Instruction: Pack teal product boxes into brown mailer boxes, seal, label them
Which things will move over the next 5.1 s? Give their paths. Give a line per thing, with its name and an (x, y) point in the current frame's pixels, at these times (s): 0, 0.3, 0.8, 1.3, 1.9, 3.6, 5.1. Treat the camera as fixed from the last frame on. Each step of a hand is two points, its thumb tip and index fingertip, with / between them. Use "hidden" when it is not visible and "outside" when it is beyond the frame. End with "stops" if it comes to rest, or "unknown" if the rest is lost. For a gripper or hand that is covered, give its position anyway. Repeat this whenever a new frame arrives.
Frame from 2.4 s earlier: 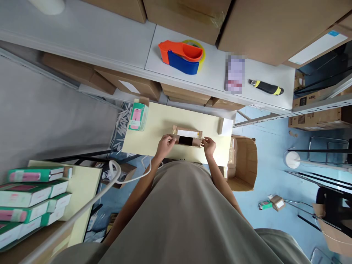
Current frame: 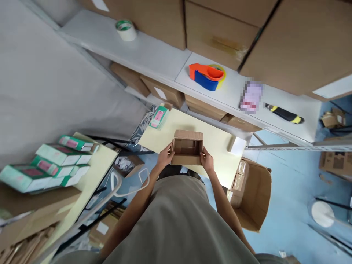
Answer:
brown cardboard mailer box: (188, 147) (170, 158) (112, 176) (79, 184) (90, 179) (92, 177) (83, 182)
left hand: (174, 152)/(173, 142) (156, 166)/(154, 155) (101, 192)/(93, 182) (73, 204)/(64, 199) outside outside (71, 204)/(63, 202)
right hand: (201, 153)/(201, 146) (184, 159)/(183, 152) (124, 173)/(128, 163) (89, 174)/(97, 166) (94, 169)/(103, 161) (95, 169)/(102, 162) (100, 170)/(102, 166)

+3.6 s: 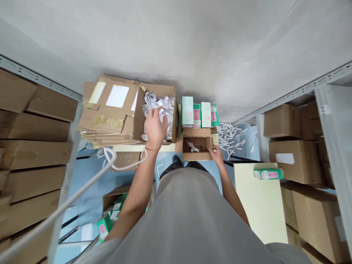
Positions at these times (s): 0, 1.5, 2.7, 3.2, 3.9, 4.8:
brown cardboard mailer box: (197, 144) (198, 147) (263, 206) (261, 205) (283, 218) (278, 216)
teal product box: (268, 174) (268, 174) (268, 174) (272, 170) (281, 175) (280, 221)
crumpled white paper strip: (193, 147) (200, 151) (266, 213) (269, 213) (269, 213) hidden
crumpled white paper wad: hidden (191, 146) (269, 203) (270, 201) (270, 201) hidden
left hand: (167, 118)/(164, 110) (184, 154)/(181, 144) (257, 194)/(259, 186) (271, 182)/(267, 168) (275, 179)/(280, 171) (269, 207)/(282, 209)
right hand: (209, 148)/(211, 145) (211, 153)/(210, 149) (263, 222)/(262, 220) (267, 229)/(266, 227) (312, 244)/(298, 232) (319, 262)/(303, 250)

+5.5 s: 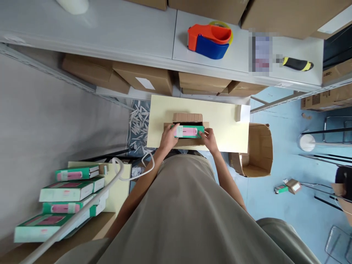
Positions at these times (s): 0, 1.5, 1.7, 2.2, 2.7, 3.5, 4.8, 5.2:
brown cardboard mailer box: (188, 131) (185, 134) (171, 144) (107, 204) (94, 223) (106, 208) outside outside
teal product box: (189, 132) (185, 132) (174, 142) (115, 195) (104, 210) (101, 213) stops
clear bubble wrap piece: hidden hidden hidden hidden hidden hidden outside (37, 257)
left hand: (176, 136)/(179, 123) (169, 142)/(161, 136) (157, 155)/(149, 149) (110, 221)/(101, 221) (99, 244)/(92, 240) outside outside outside
right hand: (199, 130)/(204, 130) (198, 136)/(200, 132) (187, 143)/(189, 137) (126, 182)/(126, 175) (111, 191)/(113, 184) (110, 188)/(112, 182) outside/(43, 248) (37, 245)/(63, 226)

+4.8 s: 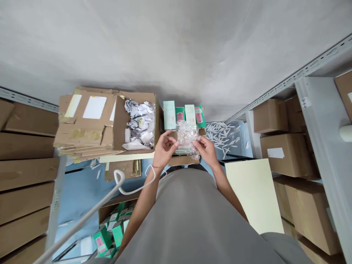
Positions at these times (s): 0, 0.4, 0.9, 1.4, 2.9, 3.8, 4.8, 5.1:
brown cardboard mailer box: (184, 153) (184, 153) (184, 153) (184, 153) (178, 152) (263, 202) (279, 221) (275, 218)
teal product box: (184, 150) (184, 150) hidden hidden (186, 151) (247, 193) hidden hidden
clear bubble wrap piece: (188, 138) (189, 143) (187, 152) (182, 148) (180, 151) (253, 194) (276, 222) (276, 221)
left hand: (179, 142)/(173, 131) (175, 135)/(172, 132) (181, 148)/(181, 146) (179, 153)/(182, 147) (171, 156)/(171, 148) (240, 179)/(237, 172) (254, 202)/(259, 208) (255, 204)/(259, 208)
right hand: (193, 142)/(193, 144) (202, 145)/(203, 148) (198, 150)/(197, 144) (191, 145)/(188, 141) (198, 152)/(203, 148) (250, 200)/(249, 197) (262, 221)/(265, 215) (249, 214)/(257, 209)

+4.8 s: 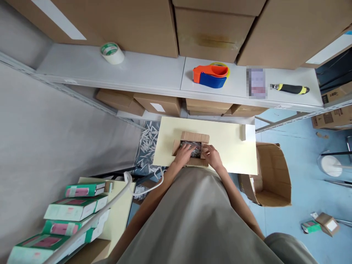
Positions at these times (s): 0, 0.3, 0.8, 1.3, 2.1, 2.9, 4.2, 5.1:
orange and blue tape dispenser: (211, 75) (211, 75) (211, 75) (211, 75) (211, 75) (209, 80) (196, 157) (199, 151)
left hand: (189, 153)/(197, 148) (191, 152)/(197, 148) (191, 160)/(189, 147) (184, 150)/(176, 131) (185, 149)/(185, 144) (197, 120)/(199, 116) (188, 149)/(189, 152) (185, 155)/(189, 152)
right hand: (204, 152)/(201, 146) (196, 164)/(195, 152) (199, 163)/(198, 152) (204, 144)/(212, 132) (204, 148)/(201, 145) (208, 91)/(212, 83) (201, 165)/(200, 160) (201, 161)/(202, 154)

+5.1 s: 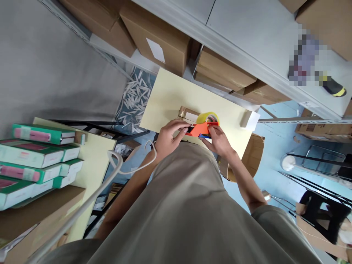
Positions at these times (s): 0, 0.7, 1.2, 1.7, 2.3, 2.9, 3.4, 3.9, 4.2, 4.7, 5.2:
brown cardboard mailer box: (190, 117) (190, 117) (190, 117) (190, 117) (190, 117) (190, 117) (194, 124) (197, 124) stops
orange and blue tape dispenser: (202, 127) (201, 134) (202, 138) (201, 133) (196, 121) (195, 121) (207, 126) (232, 135) (219, 132) (221, 128) (223, 131)
left hand: (188, 128)/(192, 126) (185, 135)/(186, 134) (182, 142)/(184, 144) (166, 124)/(165, 124) (175, 111)/(174, 113) (177, 111)/(174, 108) (180, 114)/(176, 115) (180, 113)/(177, 114) (180, 113)/(177, 114) (180, 113)/(177, 115) (188, 122)/(180, 121)
right hand: (200, 138)/(202, 131) (197, 147)/(199, 134) (200, 148)/(201, 142) (201, 141)/(206, 135) (192, 121)/(205, 126) (191, 121)/(204, 126) (200, 127)/(211, 133) (223, 137)/(232, 141) (214, 133)/(222, 133) (216, 130)/(219, 130) (203, 124)/(207, 124)

